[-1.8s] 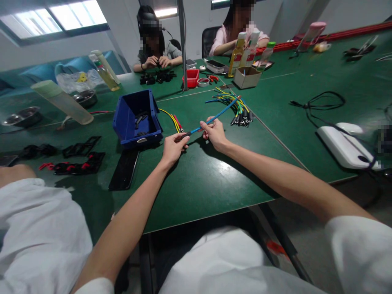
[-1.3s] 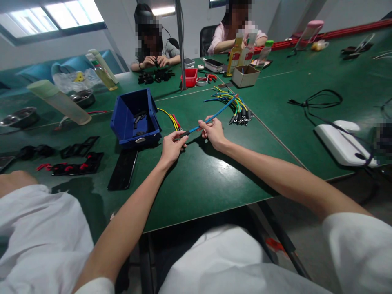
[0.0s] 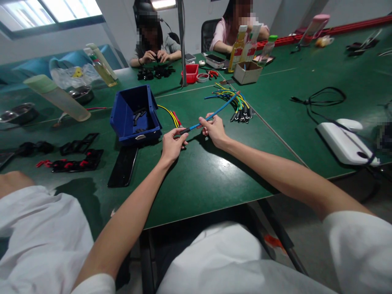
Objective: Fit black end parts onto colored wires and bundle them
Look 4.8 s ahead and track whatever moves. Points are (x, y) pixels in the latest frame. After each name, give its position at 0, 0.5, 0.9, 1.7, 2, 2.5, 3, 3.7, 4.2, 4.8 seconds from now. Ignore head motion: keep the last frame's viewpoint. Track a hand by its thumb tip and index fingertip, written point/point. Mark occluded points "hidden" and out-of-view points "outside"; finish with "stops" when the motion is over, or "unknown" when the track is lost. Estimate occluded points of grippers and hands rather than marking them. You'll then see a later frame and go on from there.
left hand: (190, 134)/(187, 130) (189, 134)/(186, 129) (190, 134)/(187, 130) (190, 134)/(187, 130) (190, 135)/(188, 130) (189, 134)/(186, 128) (189, 135)/(187, 130) (188, 135)/(187, 130) (194, 137)/(194, 136) (191, 134)/(188, 129)
right hand: (199, 117)/(207, 118) (199, 117)/(207, 118) (199, 117)/(207, 118) (199, 116)/(207, 118) (199, 117)/(207, 118) (199, 117)/(207, 118) (199, 117)/(207, 118) (197, 118)/(206, 118) (193, 124)/(202, 120) (198, 118)/(205, 118)

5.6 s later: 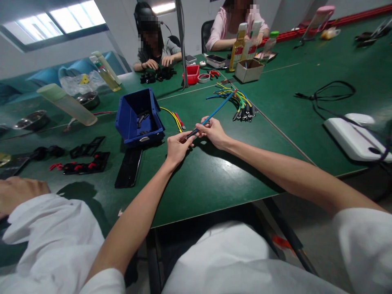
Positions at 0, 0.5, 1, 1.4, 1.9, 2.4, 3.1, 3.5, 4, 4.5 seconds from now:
blue wire with red tip: (214, 113) (214, 113) (215, 111) (214, 112) (216, 110) (217, 111) (219, 106) (220, 105) (211, 112) (212, 110)
black end sleeve: (192, 134) (192, 134) (198, 134) (200, 133) stops
left hand: (196, 137)/(194, 132) (195, 138)/(194, 132) (195, 140)/(199, 132) (200, 140)/(203, 132) (202, 144)/(205, 137) (202, 145)/(207, 138) (201, 145)/(207, 140) (201, 144)/(206, 143) (199, 145)/(204, 142) (198, 144)/(205, 139)
right hand: (195, 125)/(202, 123) (196, 124)/(202, 123) (199, 119)/(206, 122) (200, 118)/(207, 121) (201, 120)/(208, 122) (199, 122)/(208, 123) (200, 122)/(208, 124) (199, 122)/(207, 124) (195, 124)/(203, 126) (196, 122)/(204, 124)

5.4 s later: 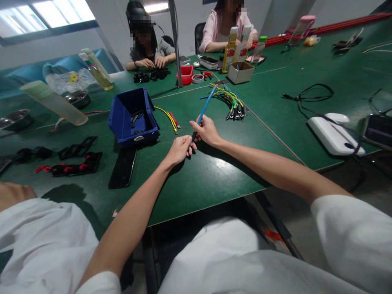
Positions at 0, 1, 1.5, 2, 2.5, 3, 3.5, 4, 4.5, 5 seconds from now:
blue wire with red tip: (205, 108) (204, 107) (205, 108) (200, 104) (200, 101) (202, 107) (199, 109) (197, 107) (200, 102) (198, 101)
left hand: (193, 137)/(195, 145) (194, 136)/(196, 144) (193, 134)/(194, 143) (189, 131)/(192, 141) (192, 135)/(192, 139) (193, 140)/(193, 139) (192, 141)/(195, 145) (192, 141)/(193, 146) (190, 138)/(190, 146) (180, 136)/(178, 132)
right hand: (190, 123)/(196, 125) (188, 124)/(195, 126) (189, 122)/(193, 125) (188, 125)/(189, 125) (190, 123)/(194, 125) (191, 121)/(197, 126) (189, 123)/(194, 126) (190, 124)/(192, 126) (189, 128)/(191, 122) (194, 125)/(193, 116)

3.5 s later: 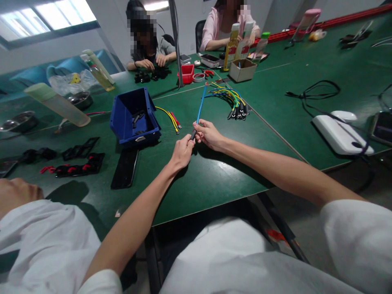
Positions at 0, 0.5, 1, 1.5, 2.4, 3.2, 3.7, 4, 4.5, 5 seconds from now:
blue wire with red tip: (200, 109) (198, 106) (202, 101) (199, 101) (201, 99) (212, 93) (215, 93) (219, 93) hidden hidden
black end sleeve: (194, 136) (193, 134) (191, 135) (200, 131) (210, 125) hidden hidden hidden hidden hidden
left hand: (193, 141)/(196, 145) (193, 141)/(195, 146) (191, 138)/(192, 147) (181, 136)/(180, 132) (177, 140)/(176, 135) (175, 139)/(175, 135) (175, 136)/(176, 134) (176, 133)/(176, 130) (178, 134)/(178, 133) (180, 137)/(177, 135)
right hand: (190, 123)/(195, 126) (191, 124)/(194, 126) (190, 128)/(192, 122) (195, 125)/(194, 115) (207, 123)/(205, 109) (225, 112)/(222, 102) (228, 110)/(227, 102) (231, 108)/(230, 101) (235, 105)/(235, 100) (238, 104)/(238, 102)

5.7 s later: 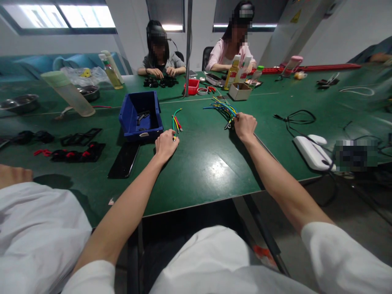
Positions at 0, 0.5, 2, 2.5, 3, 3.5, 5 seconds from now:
right hand: (236, 118)/(236, 117) (235, 118)/(236, 117) (231, 120)/(235, 117) (230, 121)/(234, 117) (228, 122)/(233, 116) (225, 124)/(229, 120) (191, 124)/(191, 133)

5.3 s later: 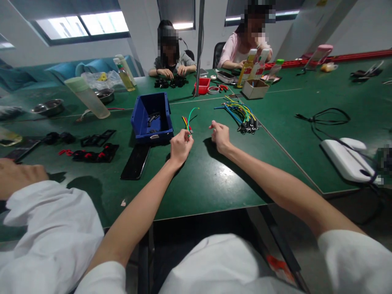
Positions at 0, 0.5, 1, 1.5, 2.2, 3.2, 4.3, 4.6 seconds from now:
yellow-green wire: (189, 121) (206, 126) (205, 127) (207, 127) (209, 124) (208, 126) (205, 129) (206, 129)
left hand: (190, 137)/(190, 136) (200, 143)/(201, 142) (200, 146)/(203, 147) (200, 144)/(200, 144) (201, 146)/(200, 144) (160, 117)/(155, 105) (164, 129)/(161, 125) (163, 128)/(161, 124)
right hand: (213, 118)/(209, 129) (202, 124)/(200, 131) (200, 127)/(205, 131) (203, 127)/(205, 129) stops

